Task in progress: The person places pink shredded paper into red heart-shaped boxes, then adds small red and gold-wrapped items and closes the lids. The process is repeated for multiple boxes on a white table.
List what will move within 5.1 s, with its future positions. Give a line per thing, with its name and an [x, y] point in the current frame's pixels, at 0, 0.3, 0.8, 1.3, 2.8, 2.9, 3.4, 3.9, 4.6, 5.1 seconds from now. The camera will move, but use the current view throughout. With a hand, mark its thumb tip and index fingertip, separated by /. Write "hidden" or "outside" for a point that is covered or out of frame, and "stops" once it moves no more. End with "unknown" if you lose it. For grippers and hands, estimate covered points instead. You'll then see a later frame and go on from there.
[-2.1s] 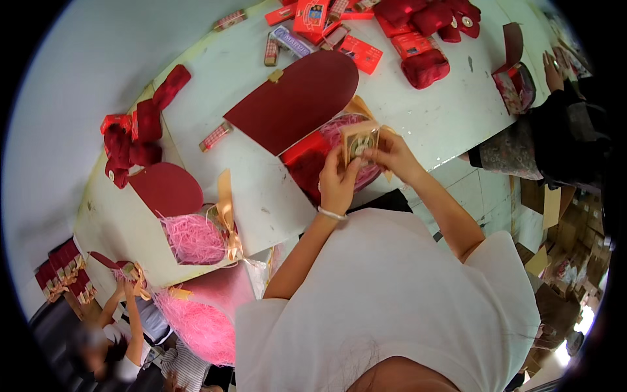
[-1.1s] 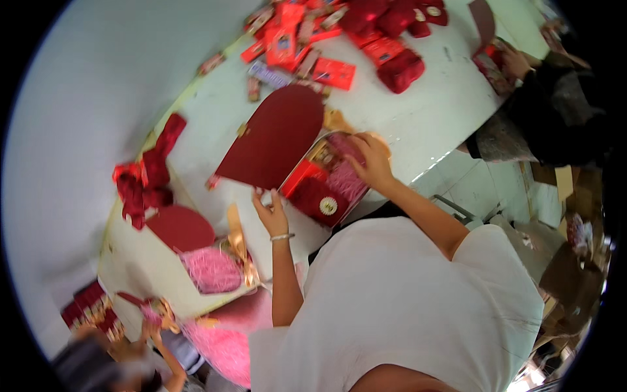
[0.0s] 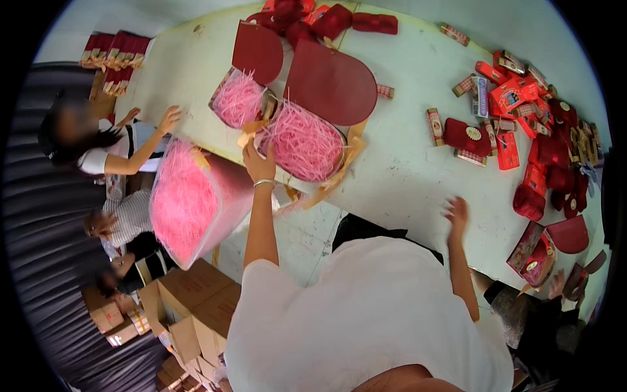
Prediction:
maroon gift box with lid: [304, 143] [338, 143] [461, 209] [455, 219] [457, 199] stops
bright red carton: [316, 16] [316, 16] [316, 16] [329, 23] [497, 189] [500, 193] [461, 168] [459, 173] [465, 169] [465, 169]
rolled dark red towel with brooch: [333, 22] [333, 22] [333, 22] [333, 22] [333, 22] [333, 22] [333, 22] [333, 22] [346, 34] [444, 147]
left hand: [268, 146]/[248, 141] [302, 155]/[290, 146] [380, 96]/[378, 94] [327, 40]/[316, 21] [445, 155]/[437, 143] [441, 160]/[430, 153] [438, 223]/[441, 210] [445, 174]/[453, 153] [344, 41]/[335, 30] [425, 100]/[433, 117]
right hand: [455, 206]/[457, 196] [366, 136]/[371, 118] [495, 212]/[498, 201] [495, 219]/[496, 212] [498, 212]/[495, 201] [499, 214]/[496, 205] [466, 183]/[471, 173] [454, 186]/[462, 179] [474, 194]/[482, 185] [489, 182]/[511, 161]

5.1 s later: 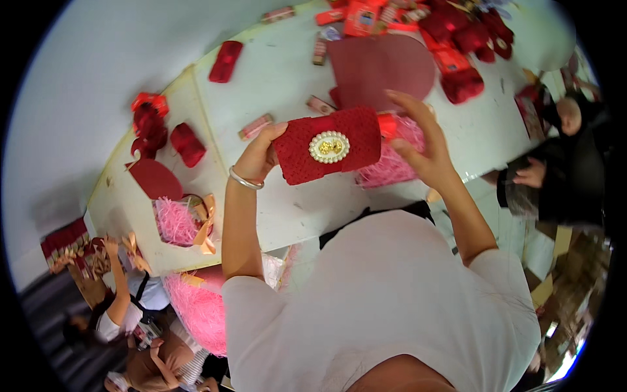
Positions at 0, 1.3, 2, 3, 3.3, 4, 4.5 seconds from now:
small gold box: hidden hidden [460, 11] [423, 164] [426, 141] [398, 128] [404, 128]
rolled dark red towel with brooch: [328, 145] [379, 156] [373, 154] [373, 154] [373, 154] [373, 154] [382, 161]
left hand: [279, 123]/[302, 123] [380, 161]/[369, 129] [377, 165]/[362, 146] [419, 173]/[415, 153] [413, 157]/[403, 140] [365, 148]/[353, 131] [367, 151]/[355, 136]
right hand: [391, 139]/[395, 98] [442, 103]/[441, 95] [467, 15]/[462, 6] [438, 161]/[432, 143] [431, 148]/[426, 137] [407, 131]/[406, 121] [449, 148]/[464, 136]

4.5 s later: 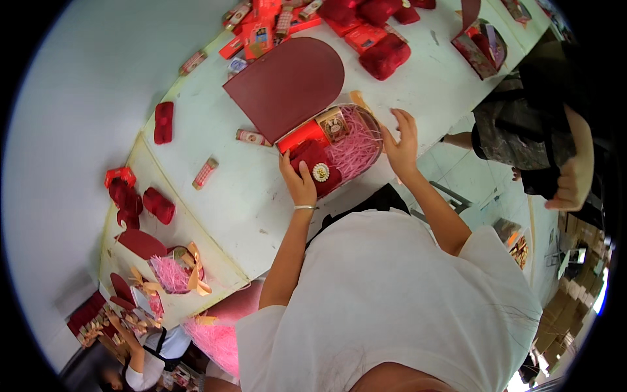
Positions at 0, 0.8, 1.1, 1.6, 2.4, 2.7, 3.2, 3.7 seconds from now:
maroon gift box with lid: [331, 150] [449, 66] [447, 68] stops
maroon gift box with lid: [173, 270] [173, 270] [175, 275] [225, 233] [304, 175] stops
bright red carton: [301, 137] hidden hidden hidden [430, 53] stops
rolled dark red towel with brooch: [315, 168] [455, 74] hidden hidden [443, 75] stops
left hand: [303, 162]/[288, 152] [272, 166]/[257, 161] [208, 273]/[193, 274] [260, 218]/[256, 216] [290, 219]/[267, 213] [291, 223]/[295, 222] [289, 154]/[286, 143] [135, 170]/[122, 170]
right hand: [384, 127]/[396, 108] [472, 87]/[481, 77] [416, 69]/[422, 61] [260, 171]/[250, 154] [298, 187]/[286, 173] [302, 182]/[292, 160] [322, 168]/[310, 147] [283, 165]/[277, 162]

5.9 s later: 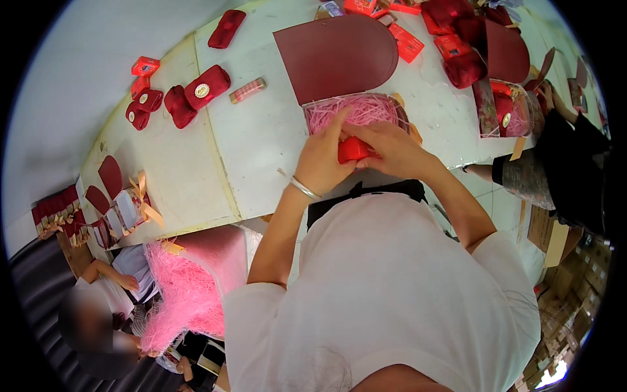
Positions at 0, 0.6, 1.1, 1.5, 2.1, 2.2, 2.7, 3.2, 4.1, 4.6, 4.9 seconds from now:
small gold box: hidden hidden hidden hidden hidden hidden hidden hidden outside [424, 14] [382, 125]
bright red carton: [356, 150] [332, 113] [322, 107] stops
rolled dark red towel with brooch: [207, 87] [207, 87] [207, 87] [216, 84] [338, 123] [331, 142] [340, 142] [332, 139] stops
left hand: [357, 158]/[345, 110] [332, 127]/[309, 108] [225, 93]/[207, 104] [204, 82]/[201, 90] [301, 145]/[292, 134] [309, 140]/[293, 124] [332, 141]/[329, 118] [325, 145]/[315, 130] [321, 155]/[309, 143] [336, 134]/[312, 110] [373, 144]/[361, 127]
right hand: [362, 156]/[350, 126] [347, 120]/[350, 100] [367, 119]/[375, 97] [376, 128]/[380, 109] [348, 128]/[353, 107] [336, 146]/[343, 124] [344, 151]/[351, 123] [411, 1]/outside outside [449, 18]/[433, 2] [397, 123]/[391, 102]

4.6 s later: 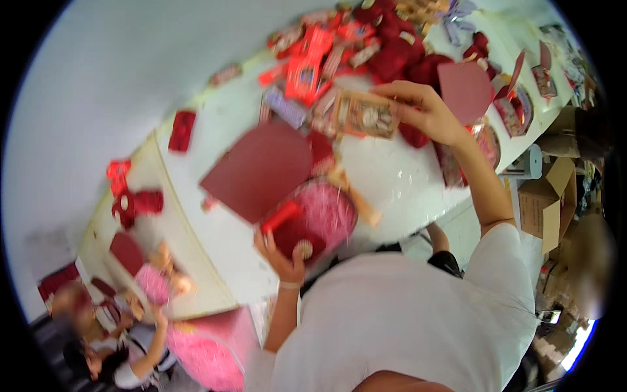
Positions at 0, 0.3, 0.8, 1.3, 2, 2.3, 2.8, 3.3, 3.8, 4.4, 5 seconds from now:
maroon gift box with lid: [310, 221] [310, 221] [310, 221] [351, 210] [427, 174] [425, 176] stops
maroon gift box with lid: [157, 282] [157, 282] [157, 282] [157, 282] [157, 282] [157, 282] [219, 273] [275, 240] [296, 232] stops
small gold box: [365, 115] [333, 242] [311, 193] [357, 185] [442, 157] [440, 161] hidden hidden hidden hidden [440, 157]
bright red carton: [280, 217] [280, 217] [280, 217] [326, 199] [412, 154] [418, 153] [414, 159] stops
bright red carton: [119, 169] [119, 169] [119, 169] [119, 169] [119, 169] [119, 169] [119, 169] [119, 169] [125, 163] [195, 246] [280, 226]
rolled dark red towel with brooch: [467, 160] [467, 160] [467, 160] [467, 160] [421, 184] [425, 180] [417, 189] stops
rolled dark red towel with brooch: [298, 241] [298, 241] [298, 241] [340, 228] [421, 187] hidden hidden hidden hidden hidden hidden
left hand: [299, 244]/[273, 229] [332, 250]/[320, 233] [278, 229]/[255, 223] [321, 212]/[304, 196] [411, 168]/[387, 151] [249, 227]/[228, 221] [236, 262]/[229, 258] [167, 187]/[156, 180] [124, 166]/[119, 157] [193, 239]/[190, 209] [266, 235]/[249, 214]
right hand: [393, 110]/[374, 93] [348, 239]/[341, 219] [317, 192]/[315, 183] [362, 181]/[366, 166] [440, 155]/[442, 147] [448, 160]/[450, 149] [272, 221]/[264, 204] [337, 213]/[335, 193] [318, 238]/[318, 210] [213, 247]/[206, 207] [296, 231]/[296, 209]

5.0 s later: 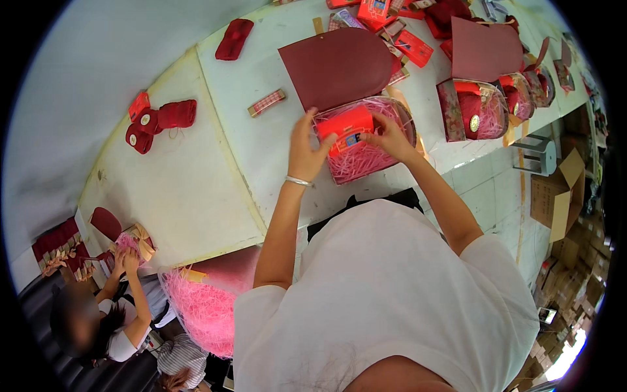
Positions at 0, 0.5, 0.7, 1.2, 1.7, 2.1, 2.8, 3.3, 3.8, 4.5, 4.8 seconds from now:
maroon gift box with lid: [364, 138] [364, 138] [364, 138] [361, 140] [334, 151] [338, 139] [338, 139] [339, 141] [375, 129] stops
bright red carton: [346, 130] [340, 125] [369, 113] [334, 127] [310, 142] [311, 131] [311, 131] [312, 129] [348, 115] stops
rolled dark red towel with brooch: hidden hidden hidden hidden [375, 66] [386, 62] [325, 160] [328, 158] [358, 149] stops
left hand: [333, 136]/[314, 113] [346, 162]/[343, 161] [362, 173]/[359, 171] [326, 135]/[303, 119] [295, 157]/[274, 148] [303, 149]/[274, 139] [310, 165]/[285, 151] [320, 154]/[300, 135] [339, 166]/[326, 143] [350, 174]/[334, 153] [344, 157]/[329, 135]
right hand: [360, 139]/[360, 119] [358, 130]/[358, 113] [387, 121]/[390, 100] [347, 133]/[348, 119] [389, 65]/[398, 55] [406, 64]/[406, 53] [330, 163]/[324, 135] [359, 136]/[363, 119] [477, 9]/[478, 1] outside outside

